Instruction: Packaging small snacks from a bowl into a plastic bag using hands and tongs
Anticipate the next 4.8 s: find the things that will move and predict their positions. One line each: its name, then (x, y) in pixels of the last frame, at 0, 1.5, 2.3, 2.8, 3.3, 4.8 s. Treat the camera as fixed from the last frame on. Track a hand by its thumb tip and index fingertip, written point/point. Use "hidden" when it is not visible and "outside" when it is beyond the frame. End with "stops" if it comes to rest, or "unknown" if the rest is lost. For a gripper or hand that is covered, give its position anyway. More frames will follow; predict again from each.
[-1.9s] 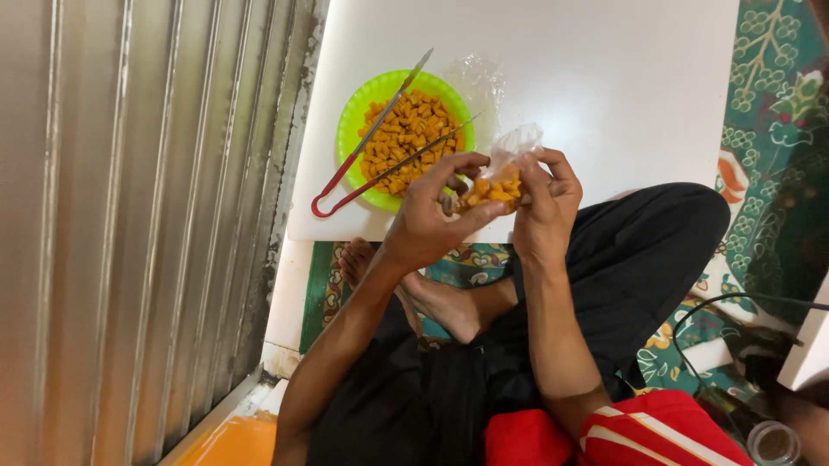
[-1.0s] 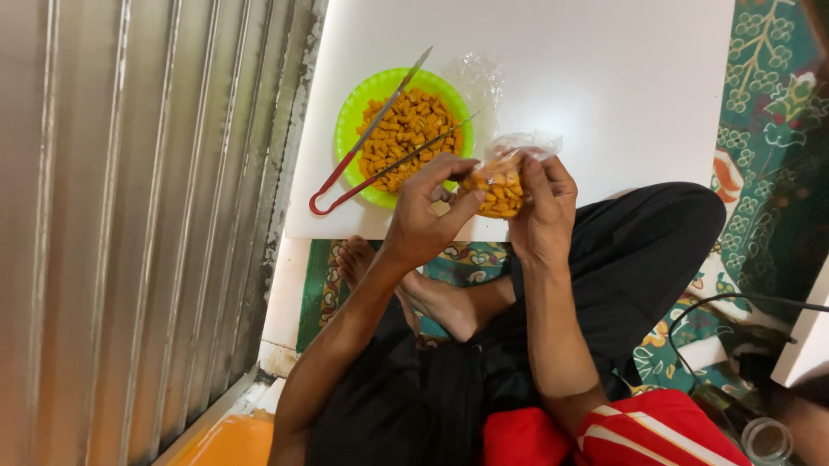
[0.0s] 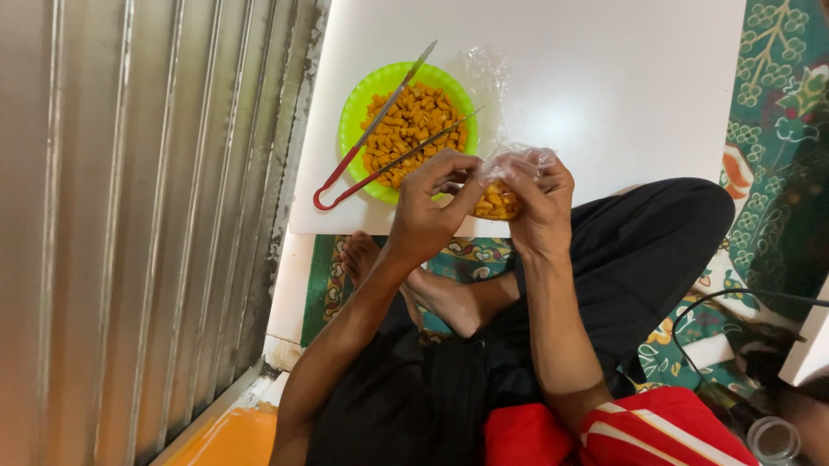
small clear plastic bag of orange snacks: (500, 185) (488, 182) (486, 174) (483, 172) (499, 163) (499, 163)
left hand: (483, 176)/(484, 170) (489, 182)/(479, 170) (479, 177)/(464, 183) (482, 166)/(459, 175) (491, 168)/(483, 165) (484, 174)/(474, 157)
right hand: (506, 166)/(519, 163) (503, 180)/(504, 154) (497, 169)/(497, 157) (506, 163)/(503, 165) (523, 154)/(522, 142) (513, 159)/(515, 134)

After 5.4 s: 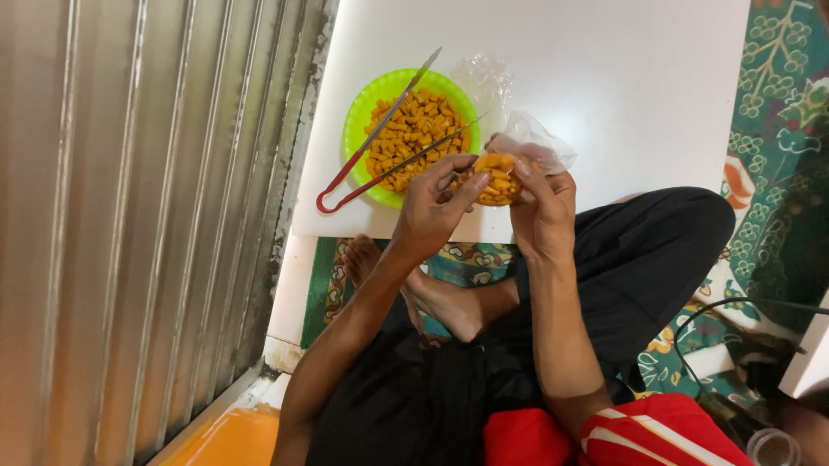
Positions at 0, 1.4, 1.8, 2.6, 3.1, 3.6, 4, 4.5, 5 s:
small clear plastic bag of orange snacks: (503, 170) (496, 176) (481, 180) (465, 160) (479, 155) (486, 162) (489, 161) (487, 163) (481, 164)
left hand: (484, 179)/(479, 164) (488, 188)/(479, 159) (471, 170)/(473, 180) (454, 164)/(458, 156) (485, 182)/(457, 136) (451, 160)/(449, 166) (482, 177)/(461, 163) (471, 180)/(476, 155) (491, 189)/(475, 170)
right hand: (516, 158)/(515, 144) (510, 166)/(509, 164) (498, 171)/(494, 155) (504, 164)/(489, 147) (518, 155)/(499, 148) (517, 154)/(496, 143) (523, 155)/(506, 148) (518, 154)/(499, 145) (506, 158)/(491, 154)

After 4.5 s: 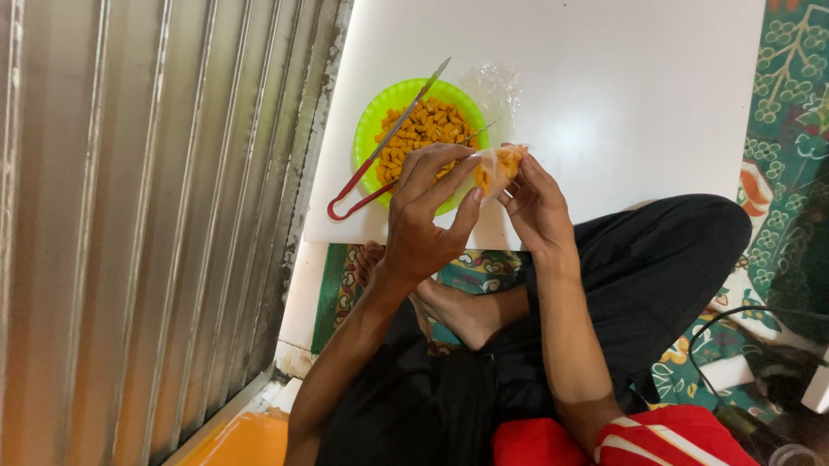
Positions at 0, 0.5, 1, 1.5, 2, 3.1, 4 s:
left hand: (479, 187)/(484, 162) (499, 196)/(484, 177) (492, 193)/(487, 170) (496, 195)/(486, 168) (497, 197)/(483, 170) (492, 199)/(488, 167) (490, 200)/(483, 198)
right hand: (527, 160)/(509, 151) (516, 165)/(500, 161) (513, 164)/(496, 166) (513, 163)/(495, 167) (513, 162)/(491, 166) (514, 163)/(499, 155) (520, 165)/(499, 156)

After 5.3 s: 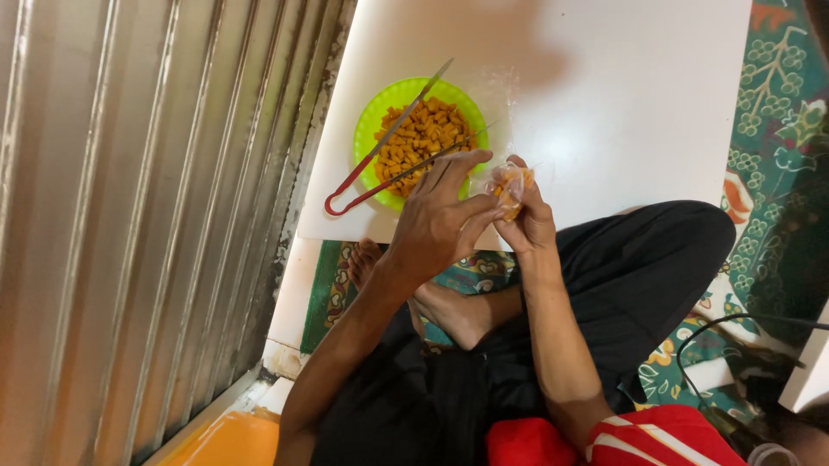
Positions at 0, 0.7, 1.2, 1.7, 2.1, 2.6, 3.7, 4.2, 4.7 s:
small clear plastic bag of orange snacks: (508, 189) (514, 199) (518, 198) (511, 199) (505, 195) (492, 195) (488, 186) (500, 160) (482, 160)
left hand: (502, 207)/(493, 205) (509, 222)/(502, 219) (506, 221)/(503, 217) (496, 191)/(495, 174) (489, 186)/(489, 187) (483, 190)/(488, 180) (481, 173)/(480, 148) (498, 194)/(484, 172) (489, 186)/(468, 179)
right hand: (516, 189)/(512, 160) (522, 196)/(522, 172) (527, 187)/(523, 172) (519, 189)/(520, 169) (519, 185)/(504, 164) (511, 169)/(487, 162) (501, 187)/(490, 163) (513, 171)/(497, 137) (499, 181)/(498, 150)

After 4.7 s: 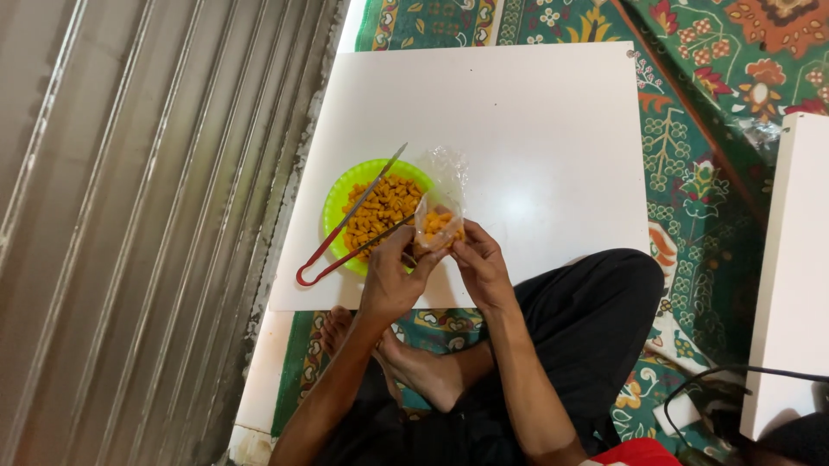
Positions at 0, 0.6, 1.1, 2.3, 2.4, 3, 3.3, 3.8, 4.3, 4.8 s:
small clear plastic bag of orange snacks: (438, 227) (428, 239) (426, 231) (454, 226) (451, 226) (440, 228) (447, 229) (460, 236) (450, 248) (447, 245)
left hand: (444, 249)/(426, 244) (441, 245)/(429, 232) (449, 244)/(430, 239) (440, 245)/(433, 216) (442, 240)/(439, 223) (442, 244)/(430, 236) (457, 248)/(423, 256) (469, 284)/(438, 218) (427, 241)/(427, 238) (435, 251)/(431, 251)
right hand: (456, 243)/(452, 217) (453, 247)/(449, 218) (483, 236)/(545, 188) (470, 238)/(467, 209) (465, 238)/(462, 212) (454, 243)/(449, 216) (473, 234)/(450, 215) (478, 235)/(466, 220) (481, 238)/(457, 218) (472, 226)/(448, 222)

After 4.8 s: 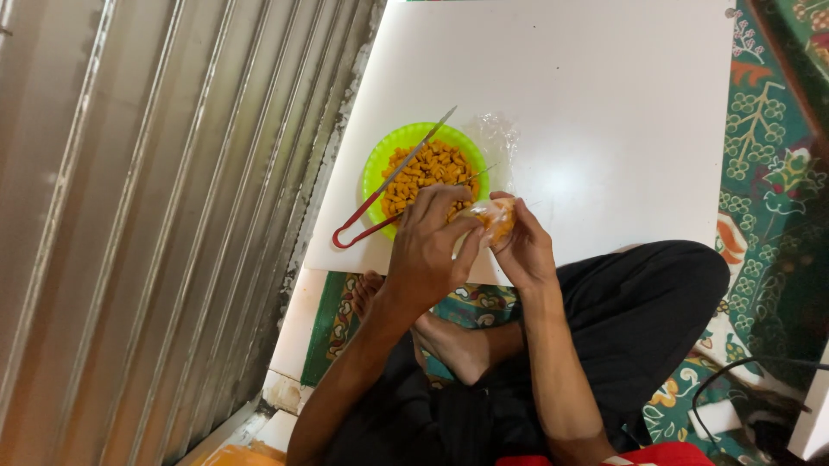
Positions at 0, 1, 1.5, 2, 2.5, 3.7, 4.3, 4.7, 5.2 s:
small clear plastic bag of orange snacks: (491, 220) (511, 223) (521, 221) (521, 217) (527, 217) (495, 208) (480, 211) stops
metal tongs with red handles: (396, 192) (400, 195) (396, 213) (388, 234) (359, 213) (362, 206) (301, 215) (322, 226) (328, 226)
left hand: (480, 226)/(476, 226) (451, 203)/(402, 153) (420, 208)/(404, 180) (412, 229)/(406, 203) (396, 209)/(394, 182) (403, 200)/(405, 199) (393, 210)/(379, 195) (399, 217)/(393, 217) (408, 214)/(406, 215)
right hand: (518, 202)/(493, 195) (533, 201)/(507, 199) (543, 199)/(520, 196) (541, 197)/(520, 198) (541, 199)/(519, 197) (514, 211)/(499, 199) (503, 212)/(490, 198) (498, 212)/(484, 203) (501, 212)/(485, 202)

